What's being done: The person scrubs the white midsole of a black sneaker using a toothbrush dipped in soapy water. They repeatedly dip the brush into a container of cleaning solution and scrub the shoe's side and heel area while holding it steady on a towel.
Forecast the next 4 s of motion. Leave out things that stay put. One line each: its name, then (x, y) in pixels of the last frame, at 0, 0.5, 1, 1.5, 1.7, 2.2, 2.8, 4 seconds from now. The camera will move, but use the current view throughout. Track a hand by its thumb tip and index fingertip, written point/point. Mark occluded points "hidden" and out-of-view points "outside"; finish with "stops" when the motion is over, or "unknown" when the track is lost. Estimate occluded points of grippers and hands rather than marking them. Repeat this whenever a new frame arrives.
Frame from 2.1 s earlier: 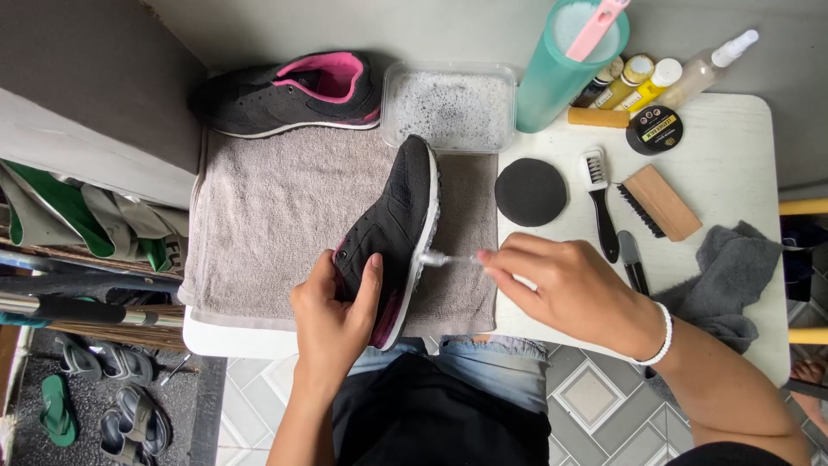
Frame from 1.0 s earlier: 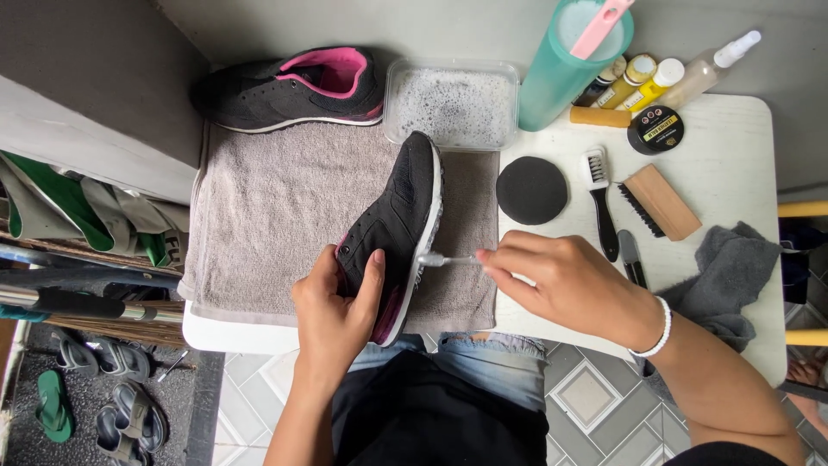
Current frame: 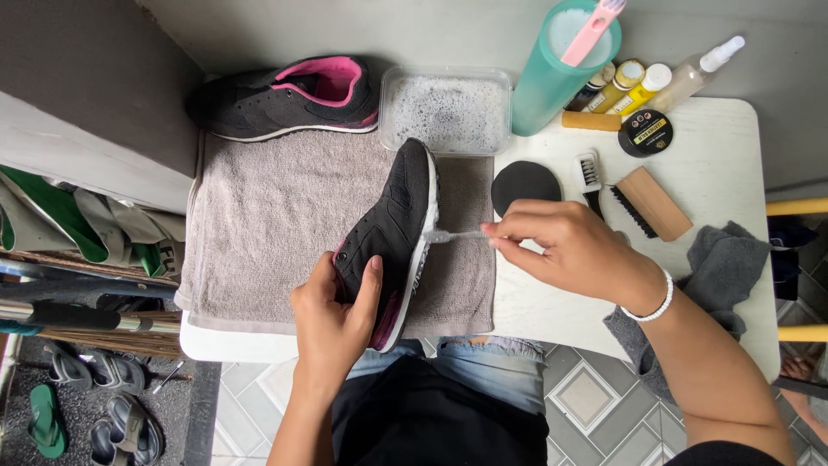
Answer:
black and pink sneaker: (391, 242) (390, 244) (391, 244) (371, 252) (366, 253) (373, 245) stops
clear toothbrush: (468, 234) (472, 234) (474, 224) (487, 168) (490, 134) (483, 120) (489, 119) (453, 229)
left hand: (369, 263)/(357, 290) (368, 263)/(357, 292) (368, 261)/(358, 287) (352, 269)/(310, 308) (341, 273)/(307, 303) (357, 269)/(323, 270) (350, 267)/(318, 273) (348, 266)/(311, 295)
right hand: (499, 238)/(499, 251) (500, 235)/(499, 247) (505, 227)/(505, 238) (520, 184)/(506, 168) (516, 146)/(505, 133) (501, 130)/(515, 150) (506, 134)/(501, 131) (482, 239)/(461, 221)

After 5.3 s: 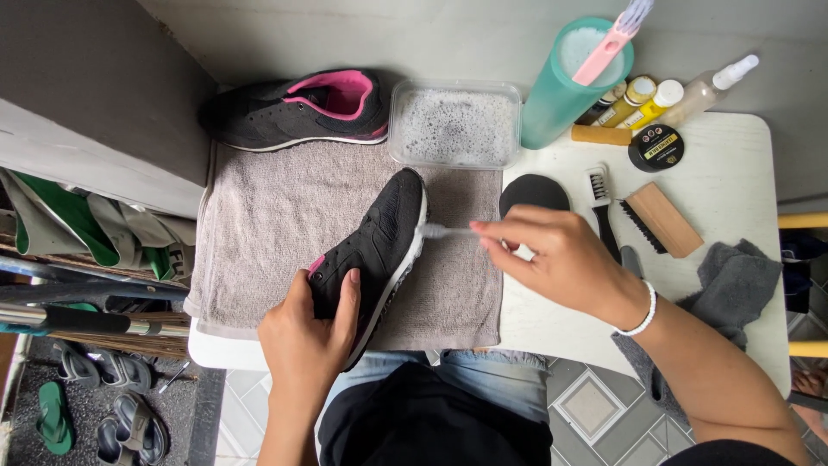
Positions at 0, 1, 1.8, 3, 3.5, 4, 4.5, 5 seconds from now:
clear toothbrush: (461, 232) (462, 224) (464, 192) (428, 189) (417, 183) (422, 196) (426, 203) (430, 219)
left hand: (353, 278)/(317, 310) (353, 278)/(320, 306) (352, 278)/(318, 306) (384, 300)/(355, 308) stops
right hand: (486, 242)/(471, 225) (485, 232)/(472, 222) (488, 205)/(477, 193) (444, 204)/(429, 188) (437, 208)/(423, 190) (435, 222)/(425, 200) (439, 235)/(428, 212) (443, 258)/(435, 230)

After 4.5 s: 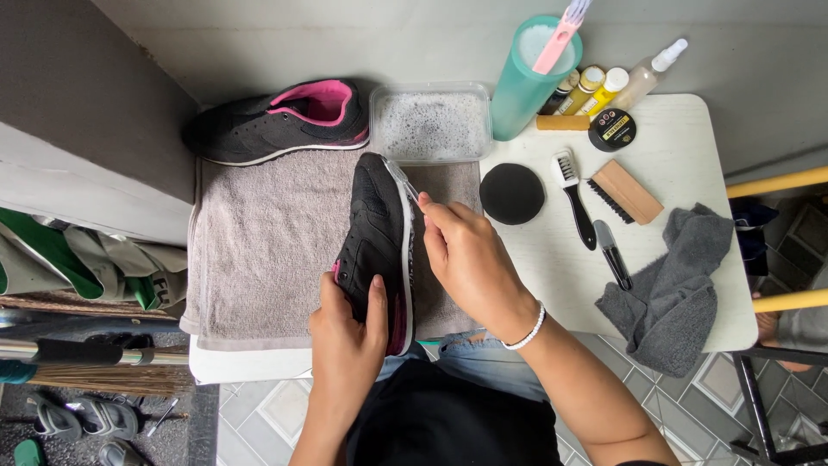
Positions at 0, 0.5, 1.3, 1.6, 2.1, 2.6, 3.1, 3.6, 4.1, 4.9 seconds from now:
clear toothbrush: (414, 192) (419, 206) (415, 208) (407, 192) (390, 172) (413, 200) (411, 204) (393, 171) (440, 209) (436, 207)
right hand: (429, 220)/(417, 200) (436, 241)/(425, 216) (427, 241)/(420, 210) (420, 221)/(409, 195) (406, 189)/(394, 187) (426, 229)/(414, 202) (427, 232)/(416, 204) (406, 186)/(395, 177) (460, 243)/(450, 211) (463, 220)/(448, 206)

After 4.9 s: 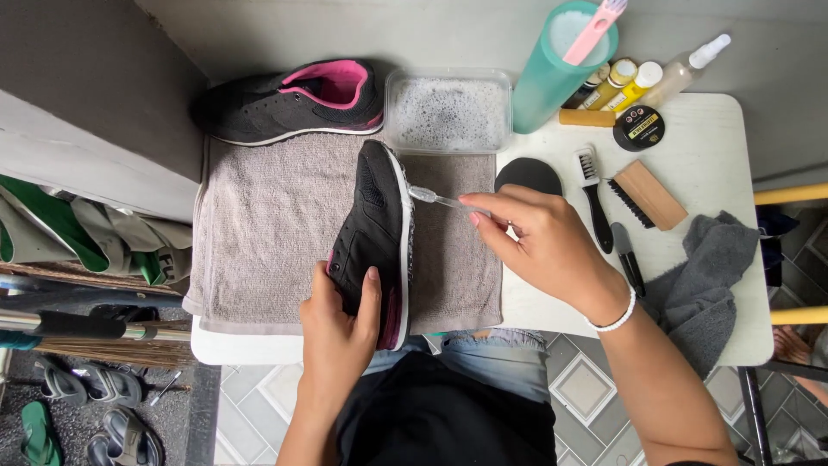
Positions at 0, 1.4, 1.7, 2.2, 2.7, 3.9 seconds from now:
clear toothbrush: (450, 202) (439, 259) (438, 244) (433, 275) (435, 260) (436, 261)
right hand: (477, 217)/(463, 201) (465, 262)/(450, 262) (464, 250)/(448, 249) (459, 275)/(444, 279) (461, 265)/(444, 264) (459, 268)/(443, 266)

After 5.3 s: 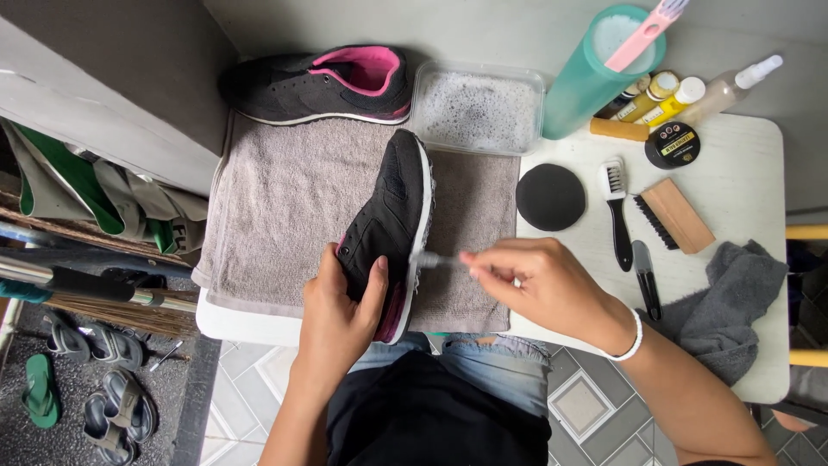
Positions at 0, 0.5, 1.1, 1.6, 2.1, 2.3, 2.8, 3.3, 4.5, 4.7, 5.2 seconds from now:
clear toothbrush: (454, 260) (449, 280) (457, 252) (453, 268) (534, 135) (518, 119) (515, 107) (481, 214) (452, 259) stops
right hand: (475, 271)/(463, 274) (476, 287)/(462, 291) (481, 263)/(470, 264) (477, 274)/(463, 277) (554, 148)/(543, 138) (534, 127)/(529, 135) (528, 119)/(522, 126) (509, 226)/(491, 212) (477, 263)/(460, 260) stops

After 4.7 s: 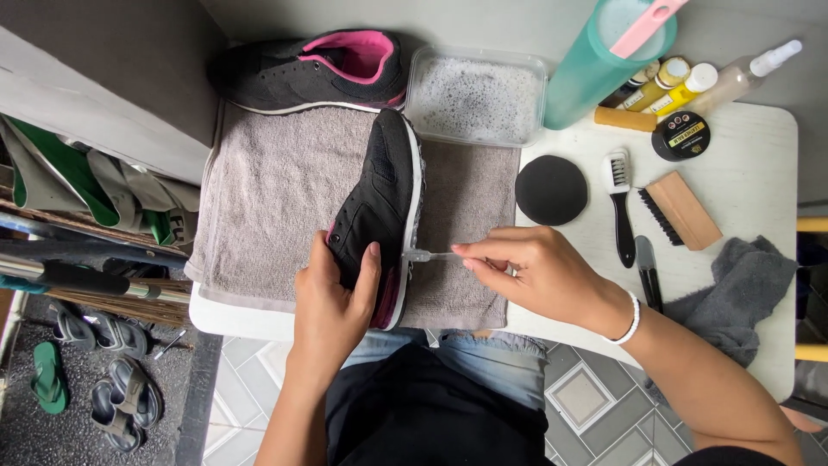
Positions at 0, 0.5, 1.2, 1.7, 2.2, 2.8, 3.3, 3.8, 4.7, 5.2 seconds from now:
clear toothbrush: (446, 256) (446, 257) (447, 246) (445, 261) (451, 240) (453, 237) (449, 251) (452, 235) (450, 250) (446, 252)

